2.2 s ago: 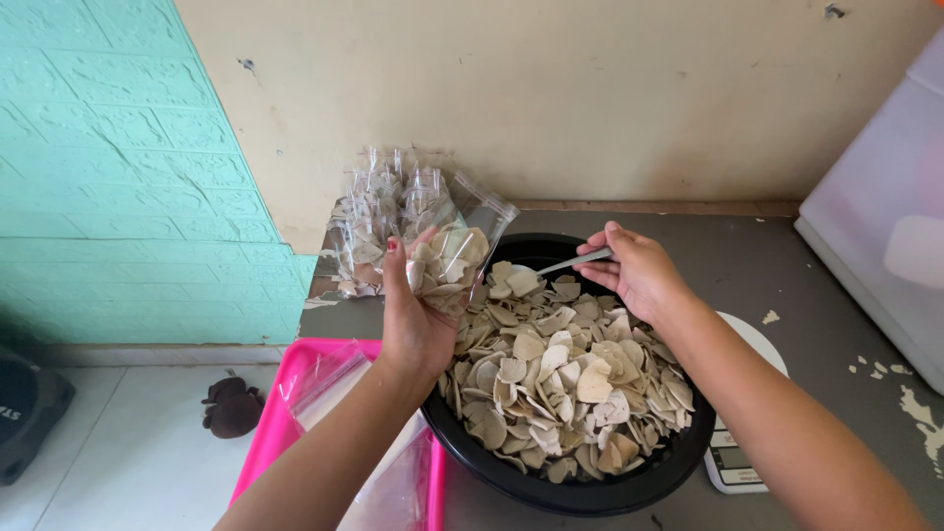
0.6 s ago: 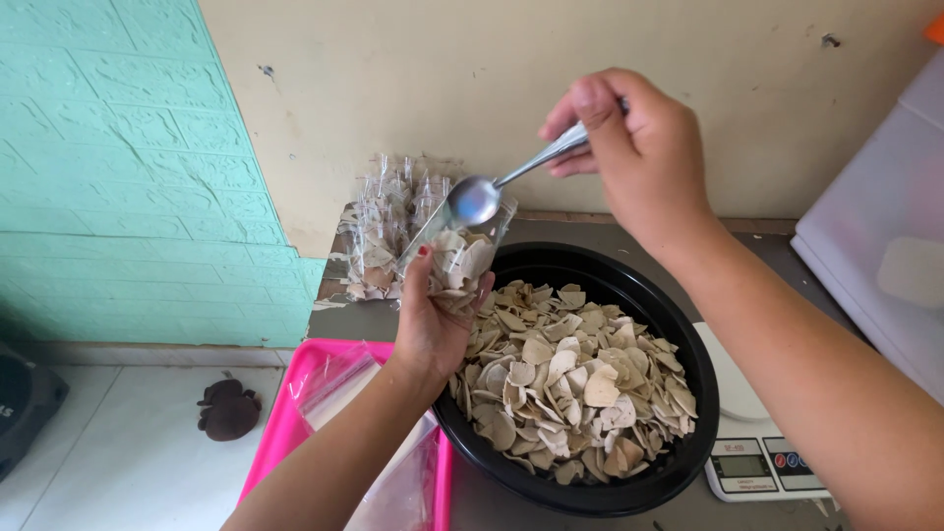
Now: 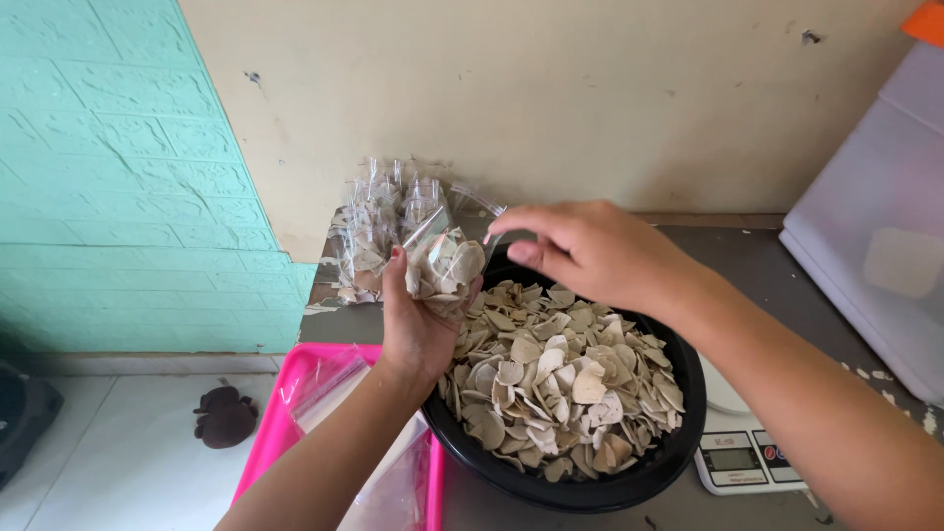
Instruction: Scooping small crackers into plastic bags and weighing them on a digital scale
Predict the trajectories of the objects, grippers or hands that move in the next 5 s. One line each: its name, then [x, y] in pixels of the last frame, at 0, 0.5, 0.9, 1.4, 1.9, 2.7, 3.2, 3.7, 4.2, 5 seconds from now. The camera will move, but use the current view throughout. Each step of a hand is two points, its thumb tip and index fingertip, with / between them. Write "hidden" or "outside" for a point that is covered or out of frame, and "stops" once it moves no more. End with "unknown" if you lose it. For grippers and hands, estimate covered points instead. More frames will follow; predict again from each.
clear plastic bag of crackers: [447, 260] [468, 271] [658, 266] [727, 345] [735, 362] [737, 367] [737, 367] [723, 350] [748, 273] [382, 272]
left hand: [389, 247]/[438, 241] [405, 248]/[469, 248] [410, 254]/[458, 248] [423, 259]/[457, 256] [423, 261]/[457, 255] [423, 262]/[453, 257] [427, 264]/[455, 259] [415, 244]/[441, 238] [347, 217]/[366, 212] [389, 316]/[388, 274]
right hand: [514, 250]/[491, 232] [504, 263]/[515, 266] [709, 259]/[712, 254] [758, 326]/[758, 336] [772, 391]/[768, 396] [833, 438]/[848, 457] [795, 423]/[792, 414] [778, 367]/[781, 366] [800, 238]/[794, 250] [437, 236]/[425, 213]

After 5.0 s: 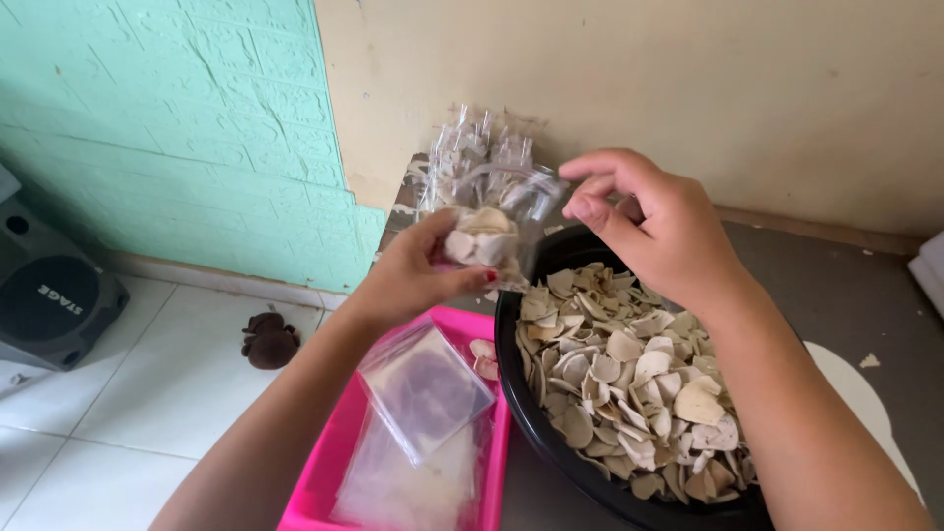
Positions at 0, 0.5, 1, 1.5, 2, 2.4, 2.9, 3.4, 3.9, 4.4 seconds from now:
clear plastic bag of crackers: [490, 236] [433, 227] [437, 243] [441, 247] [448, 246] [480, 256] stops
left hand: [489, 286]/[490, 238] [424, 261]/[409, 229] [430, 273]/[413, 238] [436, 276]/[420, 240] [434, 276]/[406, 219] [391, 340]/[385, 315] [389, 347]/[390, 340] [381, 341]/[387, 336] [382, 337]/[395, 324] [388, 347]/[390, 336]
right hand: [577, 205]/[564, 175] [605, 210]/[587, 190] [600, 211]/[584, 202] [597, 215]/[581, 208] [601, 214]/[584, 208] [588, 228]/[570, 220] [567, 242]/[554, 237] [577, 237]/[563, 235] stops

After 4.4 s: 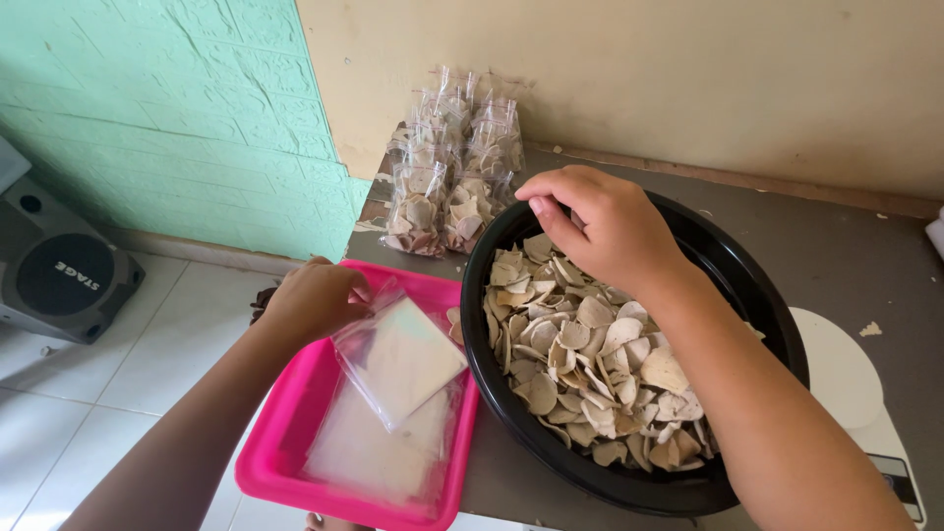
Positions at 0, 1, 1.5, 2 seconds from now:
metal spoon: hidden hidden [630, 139] [597, 158]
empty clear plastic bag: [395, 351] [376, 260] [474, 254] [493, 269]
left hand: [367, 312]/[371, 301] [327, 204]/[341, 207] [431, 215]/[419, 227] [480, 257]/[467, 251]
right hand: [536, 197]/[521, 196] [573, 185]/[539, 182] [777, 59]/[735, 63] [752, 78]/[694, 89]

